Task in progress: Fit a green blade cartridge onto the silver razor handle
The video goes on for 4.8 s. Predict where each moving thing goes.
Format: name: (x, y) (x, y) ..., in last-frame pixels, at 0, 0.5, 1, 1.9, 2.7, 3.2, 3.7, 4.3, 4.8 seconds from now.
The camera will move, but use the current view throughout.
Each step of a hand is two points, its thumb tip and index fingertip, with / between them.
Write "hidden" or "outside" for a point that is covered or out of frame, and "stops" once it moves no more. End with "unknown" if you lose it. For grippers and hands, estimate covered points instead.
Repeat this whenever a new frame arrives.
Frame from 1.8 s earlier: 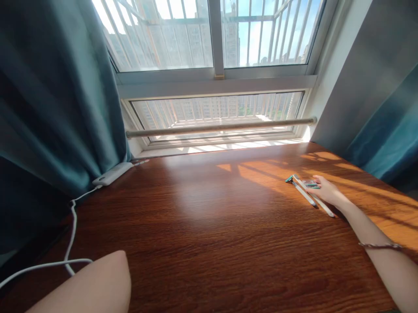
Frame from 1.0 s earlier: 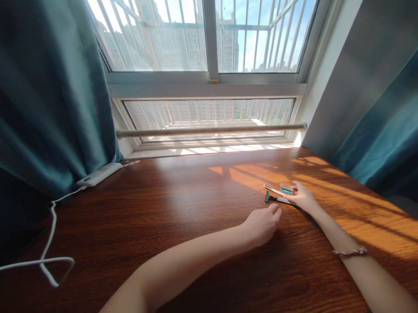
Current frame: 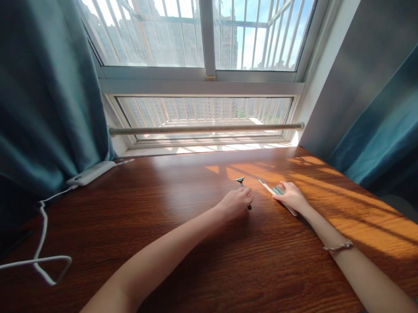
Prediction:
silver razor handle: (246, 193) (215, 197) (211, 199) (212, 202) (204, 202) (207, 198) (207, 204) (205, 210) (205, 210)
white toothbrush: (276, 196) (232, 196) (223, 194) (218, 192) stops
clear tray of green cartridges: (279, 190) (234, 190) (225, 189) (219, 183) stops
green blade cartridge: (240, 180) (212, 184) (209, 185) (211, 188) (209, 181) (222, 187) (222, 192) (222, 194) (222, 196)
left hand: (247, 202)/(248, 203) (213, 209)/(218, 209) (207, 211)/(216, 206) (213, 209)/(221, 198) (205, 192)/(208, 191) (207, 192)/(213, 196) (210, 193)/(209, 208) (211, 197)/(206, 212) (212, 198)/(206, 214)
right hand: (274, 195)/(280, 183) (231, 194)/(240, 188) (226, 194)/(236, 182) (215, 216)/(212, 211) (214, 224)/(203, 218) (217, 195)/(217, 179) (219, 200)/(216, 186) (220, 204)/(215, 188) (220, 205)/(214, 188)

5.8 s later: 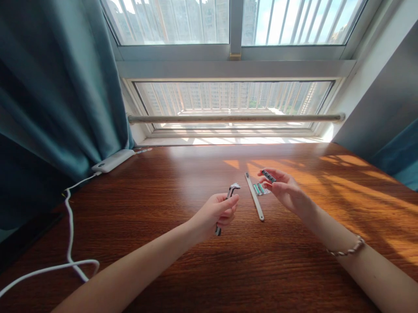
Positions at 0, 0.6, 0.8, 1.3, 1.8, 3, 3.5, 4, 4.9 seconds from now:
clear tray of green cartridges: (261, 189) (261, 189) (261, 189) (261, 189) (261, 189) (245, 196) stops
green blade cartridge: (268, 177) (243, 208) (243, 207) (243, 207) (265, 184) (252, 195) stops
left hand: (239, 196)/(233, 210) (242, 202)/(241, 207) (242, 203)/(243, 209) (242, 204)/(242, 209) (238, 200)/(244, 202) (237, 197)/(239, 201) stops
right hand: (270, 185)/(263, 173) (248, 217)/(238, 197) (247, 219)/(239, 198) (245, 221)/(238, 199) (268, 191)/(263, 178) (256, 207)/(249, 186) stops

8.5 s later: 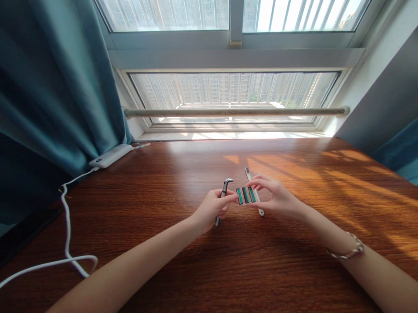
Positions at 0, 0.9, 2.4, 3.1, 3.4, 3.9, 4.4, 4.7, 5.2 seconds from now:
silver razor handle: (221, 202) (232, 194) (232, 196) (233, 194) stops
clear tray of green cartridges: (246, 196) (266, 186) stops
green blade cartridge: (251, 195) (271, 186) (270, 186) (270, 186) hidden hidden hidden hidden hidden
left hand: (237, 195)/(238, 199) (240, 196)/(237, 202) (239, 198)/(238, 205) (234, 198)/(234, 196) (232, 196)/(232, 195) (232, 197)/(231, 195) (232, 197)/(229, 195) (233, 198)/(231, 191) (233, 199)/(232, 188)
right hand: (253, 205)/(246, 187) (273, 195)/(268, 182) (263, 195)/(261, 185) (259, 193)/(259, 186) (261, 186)/(263, 187) (254, 195)/(260, 197) (254, 200)/(261, 203) (259, 191)/(265, 194) (264, 194)/(260, 186)

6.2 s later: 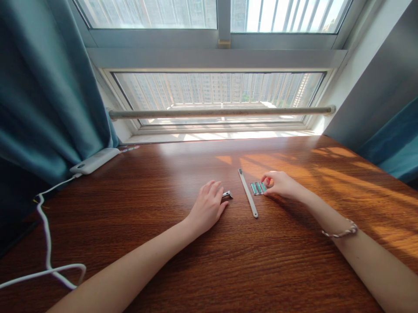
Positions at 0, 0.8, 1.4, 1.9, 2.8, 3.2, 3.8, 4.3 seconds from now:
green blade cartridge: (263, 187) (264, 186) (261, 187) (261, 187) (237, 208) (238, 207) (244, 219) (247, 217)
left hand: (226, 202)/(225, 191) (226, 202)/(226, 191) (226, 202)/(225, 192) (226, 202)/(226, 192) (238, 217)/(239, 199) (239, 218)/(238, 199) (249, 229)/(248, 216) (246, 227)/(251, 224)
right hand: (266, 193)/(263, 185) (262, 183)/(267, 187) (265, 187)/(264, 187) (267, 187)/(265, 188) (237, 208)/(242, 211) (241, 214)/(233, 201) (250, 236)/(245, 212) (249, 232)/(245, 208)

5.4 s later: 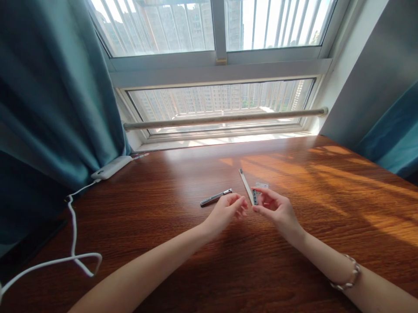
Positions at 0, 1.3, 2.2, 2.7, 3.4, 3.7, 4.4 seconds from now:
white toothbrush: (248, 189) (234, 213) (233, 213) (235, 218) (234, 217) (228, 213) (222, 226)
green blade cartridge: (255, 197) (250, 203) (252, 202) (250, 202) (252, 205) (248, 208) (240, 220)
left hand: (245, 197)/(248, 207) (237, 216)/(237, 227) (239, 220)/(234, 229) (241, 224)/(235, 235) (240, 223)/(236, 234) (236, 217)/(235, 224) (238, 219)/(235, 230)
right hand: (253, 207)/(252, 190) (251, 211)/(247, 197) (254, 208)/(248, 196) (253, 208)/(247, 197) (251, 212)/(247, 198) (248, 218)/(244, 201) (240, 234)/(237, 213)

